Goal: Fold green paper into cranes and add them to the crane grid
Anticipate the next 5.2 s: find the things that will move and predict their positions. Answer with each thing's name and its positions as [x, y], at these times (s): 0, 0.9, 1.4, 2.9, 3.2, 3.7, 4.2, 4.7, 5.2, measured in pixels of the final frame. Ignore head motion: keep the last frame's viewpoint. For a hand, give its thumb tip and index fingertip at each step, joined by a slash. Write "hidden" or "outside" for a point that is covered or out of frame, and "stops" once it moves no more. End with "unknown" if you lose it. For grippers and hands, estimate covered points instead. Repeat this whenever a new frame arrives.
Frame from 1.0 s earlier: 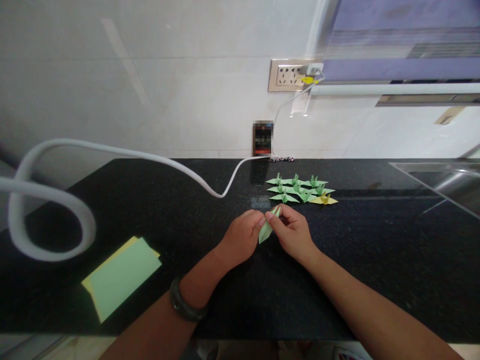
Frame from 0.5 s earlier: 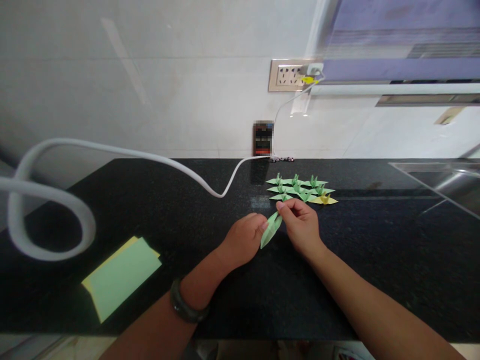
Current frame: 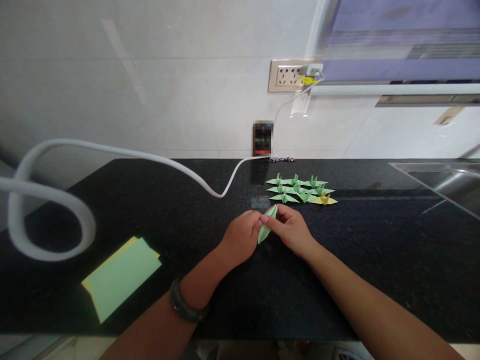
partly folded green paper crane: [266, 226] [264, 223] [262, 218] [260, 215] [260, 214] [258, 214] [261, 221] stops
left hand: [263, 220]/[260, 230] [260, 218]/[258, 228] [258, 215]/[258, 225] [262, 216]/[263, 218] [262, 215]/[263, 217] [262, 216]/[261, 218] [266, 223]/[260, 227] [269, 224]/[265, 227] [271, 226]/[268, 232]

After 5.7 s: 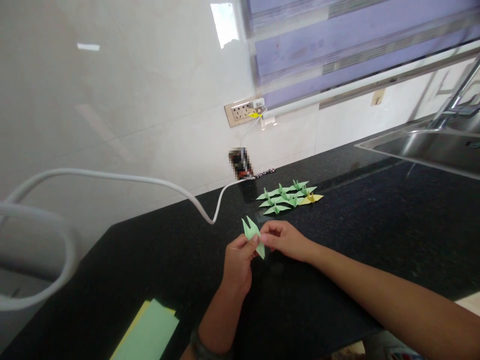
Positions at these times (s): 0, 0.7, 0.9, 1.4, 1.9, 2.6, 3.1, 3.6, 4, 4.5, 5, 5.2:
partly folded green paper crane: [254, 236] [252, 237] [250, 238] [251, 241] [256, 245] [267, 245] [266, 250] [265, 246] [264, 249] [257, 235] [259, 237] [262, 237]
left hand: [260, 237]/[263, 239] [251, 233]/[255, 241] [247, 232]/[252, 240] [248, 232]/[252, 240] [252, 234]/[261, 239] [257, 236]/[270, 244] [262, 237]/[270, 247] [259, 239]/[264, 254] [260, 241]/[265, 255] [251, 234]/[264, 252] [258, 239]/[265, 245] [260, 240]/[260, 238]
right hand: [261, 235]/[264, 242] [259, 248]/[265, 257] [259, 245]/[269, 258] [260, 245]/[256, 237] [265, 248]/[255, 246] [263, 239]/[268, 241] [262, 246]/[265, 242] [261, 242]/[268, 243] [262, 239]/[265, 245] [263, 238]/[264, 241] [263, 233]/[262, 232] [263, 237]/[264, 240]

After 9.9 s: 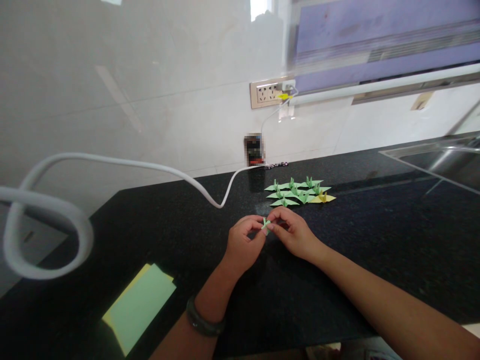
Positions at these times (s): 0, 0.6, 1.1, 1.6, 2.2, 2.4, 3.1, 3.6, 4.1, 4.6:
partly folded green paper crane: [265, 224] [266, 226] [269, 229] [265, 232] [266, 236] [266, 234] [270, 231] [268, 234] [268, 235] [273, 232]
left hand: [266, 230]/[268, 231] [264, 227]/[263, 224] [267, 228]/[263, 221] [261, 223]/[263, 228] [262, 223]/[264, 232] [261, 221]/[266, 228] [271, 231]/[266, 228] [268, 227]/[264, 226] [265, 227]/[258, 221] [272, 236]/[273, 225]
right hand: [271, 226]/[268, 224] [271, 224]/[270, 223] [271, 223]/[271, 229] [269, 224]/[269, 233] [267, 234]/[264, 221] [268, 231]/[267, 228] [270, 223]/[271, 230] [268, 224]/[271, 229] [268, 225]/[272, 236] [271, 218]/[276, 232]

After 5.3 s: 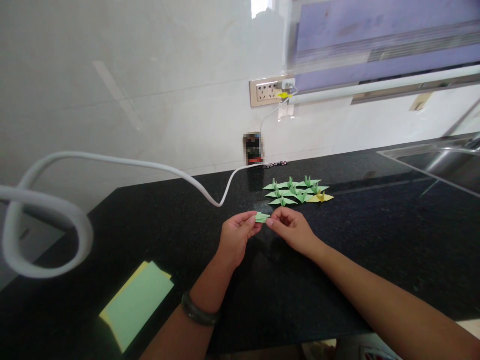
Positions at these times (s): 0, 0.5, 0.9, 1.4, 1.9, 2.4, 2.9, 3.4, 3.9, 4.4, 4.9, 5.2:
partly folded green paper crane: [263, 218] [261, 218] [263, 218] [263, 219] [256, 222] [257, 221] [255, 223] [260, 229] [262, 237] stops
left hand: [257, 219]/[258, 214] [260, 224]/[258, 214] [261, 226]/[260, 214] [265, 225]/[269, 217] [256, 217]/[262, 224] [266, 226]/[267, 227] [263, 225]/[261, 229] [265, 226]/[267, 232] [264, 223]/[269, 235] [265, 225]/[270, 231] stops
right hand: [268, 222]/[273, 227] [267, 225]/[264, 231] [267, 226]/[264, 232] [267, 227]/[262, 232] [266, 231]/[265, 240] [267, 231]/[267, 241] [265, 235]/[266, 244] [268, 220]/[264, 217] [267, 226]/[267, 226] [269, 227]/[269, 222] [272, 231]/[271, 231] [268, 233]/[268, 232]

